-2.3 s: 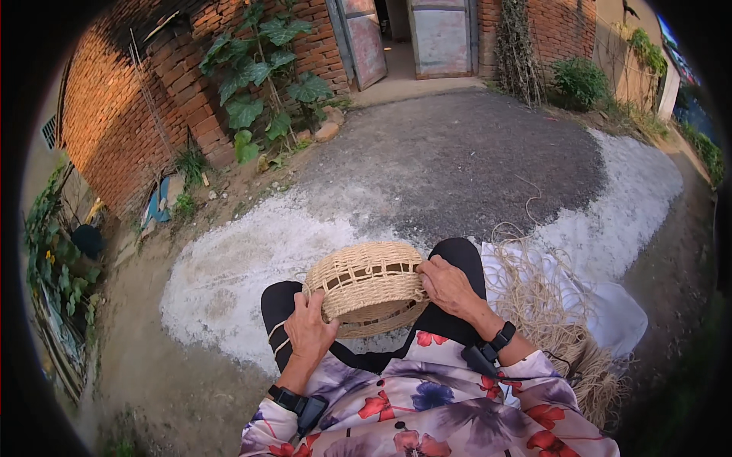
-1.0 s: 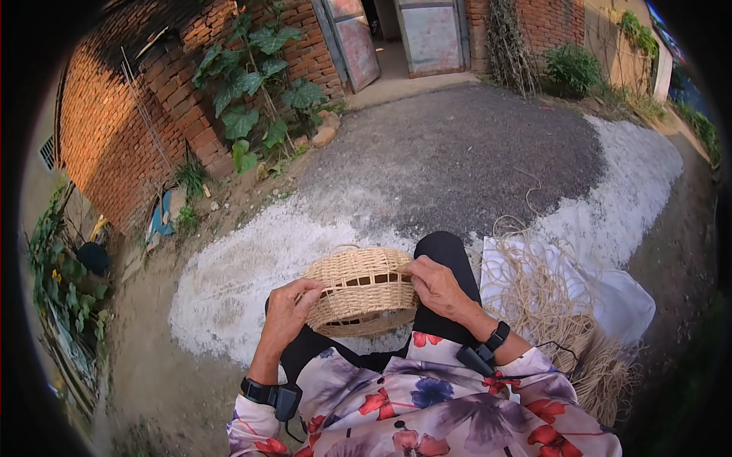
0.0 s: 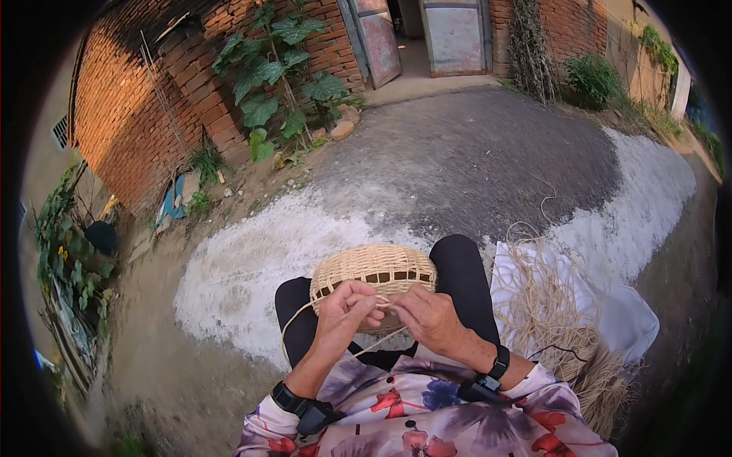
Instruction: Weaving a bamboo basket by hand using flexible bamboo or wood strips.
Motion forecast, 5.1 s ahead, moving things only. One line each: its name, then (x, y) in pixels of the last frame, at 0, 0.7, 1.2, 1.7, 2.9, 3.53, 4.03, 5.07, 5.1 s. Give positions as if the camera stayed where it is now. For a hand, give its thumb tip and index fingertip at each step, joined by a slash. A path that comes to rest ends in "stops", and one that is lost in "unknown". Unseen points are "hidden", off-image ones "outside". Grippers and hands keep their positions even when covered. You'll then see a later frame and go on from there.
woven straw basket: (373, 281) (368, 287) (370, 291) (374, 297) (372, 293) stops
long weaving strand: (295, 316) (283, 318) (285, 326) (392, 335) (289, 321) stops
left hand: (371, 295)/(370, 292) (373, 280)/(373, 277) (381, 283)/(376, 282) (366, 281)/(362, 277) (374, 292)/(373, 258) (368, 288)/(361, 260) (372, 295)/(362, 262) (377, 296)/(372, 273) (375, 296)/(371, 275)
right hand: (397, 316)/(391, 301) (385, 281)/(385, 279) (398, 282)/(396, 286) (407, 257)/(407, 244) (392, 279)/(391, 277) (385, 281)/(386, 277) (391, 283)/(393, 280) (387, 288)/(385, 277) (387, 288)/(385, 277)

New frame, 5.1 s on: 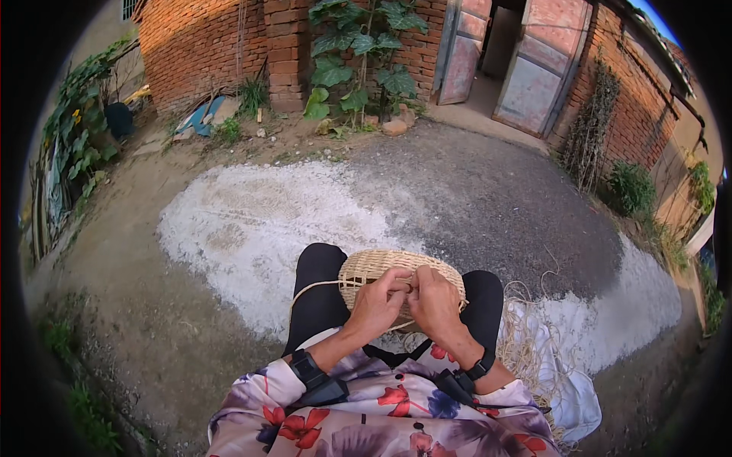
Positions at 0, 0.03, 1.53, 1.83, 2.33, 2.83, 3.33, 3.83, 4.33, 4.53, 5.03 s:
long weaving strand: (304, 290) (305, 290) (410, 325) (406, 326) (326, 263) (364, 291) (476, 305) (327, 271) (334, 287) (326, 293) (319, 315)
left hand: (405, 294)/(408, 272) (404, 294)/(408, 273) (358, 267)/(351, 258) (410, 279)/(414, 269) (236, 209)/(237, 220) (324, 277)/(319, 266) (370, 290)/(366, 294) (171, 230)/(169, 235) (315, 269)/(317, 260) (407, 297)/(416, 288) (401, 296)/(403, 288)
right hand: (416, 291)/(420, 281) (416, 291)/(419, 280) (471, 290)/(471, 291) (469, 294)/(469, 296) (469, 298)/(470, 297) (441, 318)/(449, 316) (548, 299)/(536, 298) (470, 309)/(472, 303) (450, 306)/(445, 297) (441, 304)/(436, 294) (435, 305)/(427, 294)

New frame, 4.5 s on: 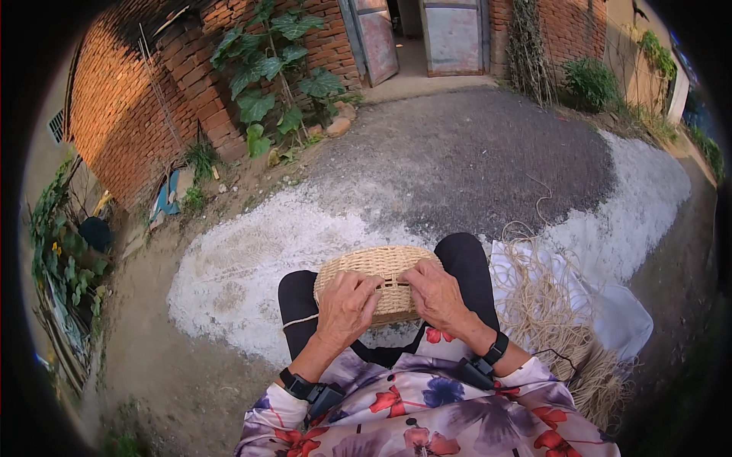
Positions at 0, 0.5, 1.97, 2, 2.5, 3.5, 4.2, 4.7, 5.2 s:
woven straw basket: (379, 283) (379, 284) (372, 288) (373, 288) (370, 289) (368, 286) (368, 286) (367, 285) (362, 292)
long weaving strand: (300, 321) (303, 342) (311, 307) (315, 308) (383, 349) (384, 354) (386, 355) (384, 353) (394, 342)
left hand: (376, 295)/(380, 284) (372, 296)/(371, 287) (306, 322)/(306, 311) (312, 324)/(312, 308) (356, 279)/(353, 265) (364, 286)/(359, 245) (361, 284)/(365, 247) (359, 282)/(365, 247) (358, 289)/(358, 258)
right hand: (417, 287)/(407, 280) (411, 291)/(397, 284) (397, 280)/(383, 258) (391, 278)/(377, 248) (390, 285)/(390, 280) (382, 286)/(388, 283) (386, 286)/(389, 282) (384, 281)/(388, 280) (414, 258)/(411, 252)

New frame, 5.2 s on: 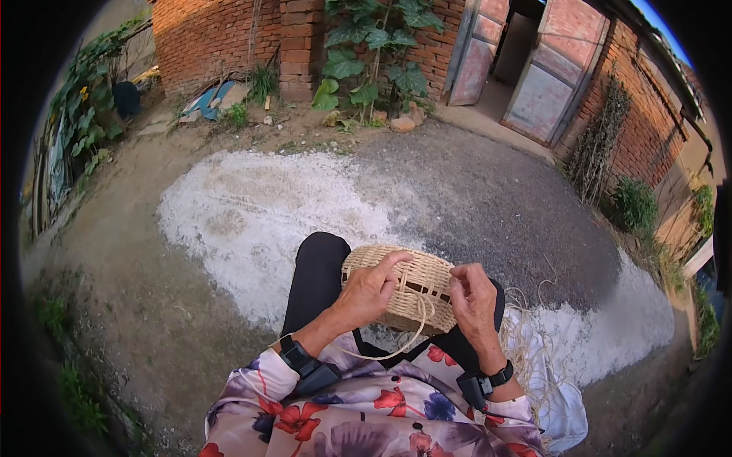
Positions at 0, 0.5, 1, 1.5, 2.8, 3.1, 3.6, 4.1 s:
long weaving strand: (403, 346) (391, 329) (356, 277) (326, 331) (395, 332) stops
left hand: (392, 282)/(409, 255) (357, 288)/(363, 271) (325, 255)/(322, 241) (328, 263)/(330, 243) (406, 299)/(403, 266) (405, 299)/(406, 289) (398, 299)/(402, 294) (373, 276)/(371, 271)
right hand: (456, 280)/(457, 273) (446, 275)/(437, 266) (420, 289)/(414, 284) (356, 297)/(346, 262) (426, 305)/(430, 308) (420, 301)/(426, 304) (416, 304)/(409, 298) (444, 299)/(448, 274)

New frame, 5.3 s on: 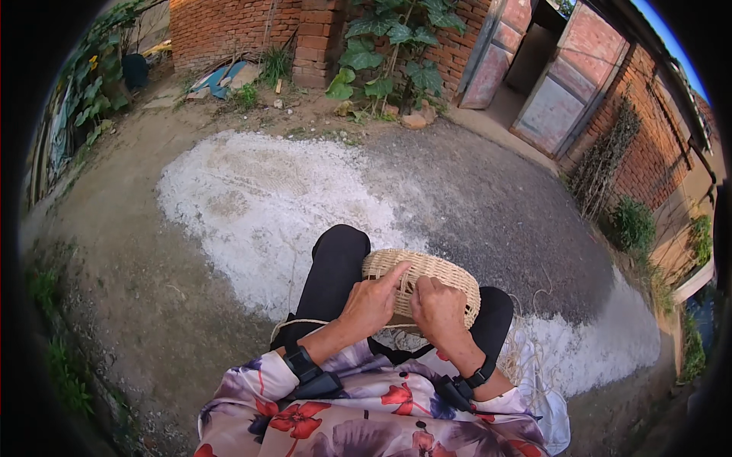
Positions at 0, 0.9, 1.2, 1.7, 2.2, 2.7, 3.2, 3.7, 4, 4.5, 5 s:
long weaving strand: (395, 327) (389, 330) (396, 326) (407, 329) (408, 330) (404, 350) (395, 345) (339, 270) (336, 240) (325, 259) (337, 232)
left hand: (393, 290)/(405, 265) (387, 287)/(391, 280) (399, 283)/(400, 277) (382, 256)/(376, 257) (371, 251)/(367, 251) (358, 267)/(352, 262) (385, 289)/(380, 281) (316, 273)/(313, 263) (384, 288)/(383, 279) (278, 252)/(272, 248) (388, 287)/(385, 282)
right hand: (418, 293)/(423, 294) (402, 295)/(401, 283) (422, 280)/(424, 273) (491, 294)/(496, 283) (483, 300)/(481, 299) (483, 299)/(482, 310) (456, 321)/(463, 329) (462, 317)/(465, 326) (464, 315)/(465, 326) (457, 319)/(464, 328) (473, 318)/(476, 319)

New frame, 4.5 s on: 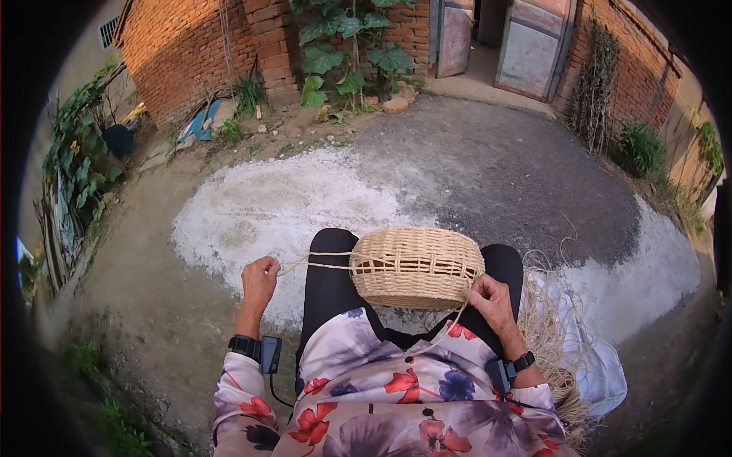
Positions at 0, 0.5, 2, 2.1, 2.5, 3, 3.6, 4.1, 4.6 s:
woven straw basket: (416, 267) (420, 267) (427, 265) (428, 265) (425, 265) (422, 265) (412, 267) (417, 257) (450, 245)
long weaving strand: (320, 263) (321, 235) (331, 287) (331, 286) (324, 289) (363, 262) (307, 297) (409, 296) (395, 316)
left hand: (280, 267)/(274, 264) (381, 275)/(377, 271) (406, 270)/(405, 267) (406, 271)/(406, 268) (397, 276)/(398, 274) (366, 268)/(363, 260) (381, 273)/(387, 267) (445, 269)/(449, 265) (441, 264)/(450, 255)
right hand: (466, 292)/(476, 298) (481, 287)/(485, 287) (460, 281)/(453, 273) (459, 283)/(452, 274) (476, 284)/(468, 276) (461, 287)/(451, 275) (430, 276)/(421, 265) (475, 279)/(465, 270) (421, 275)/(421, 219)

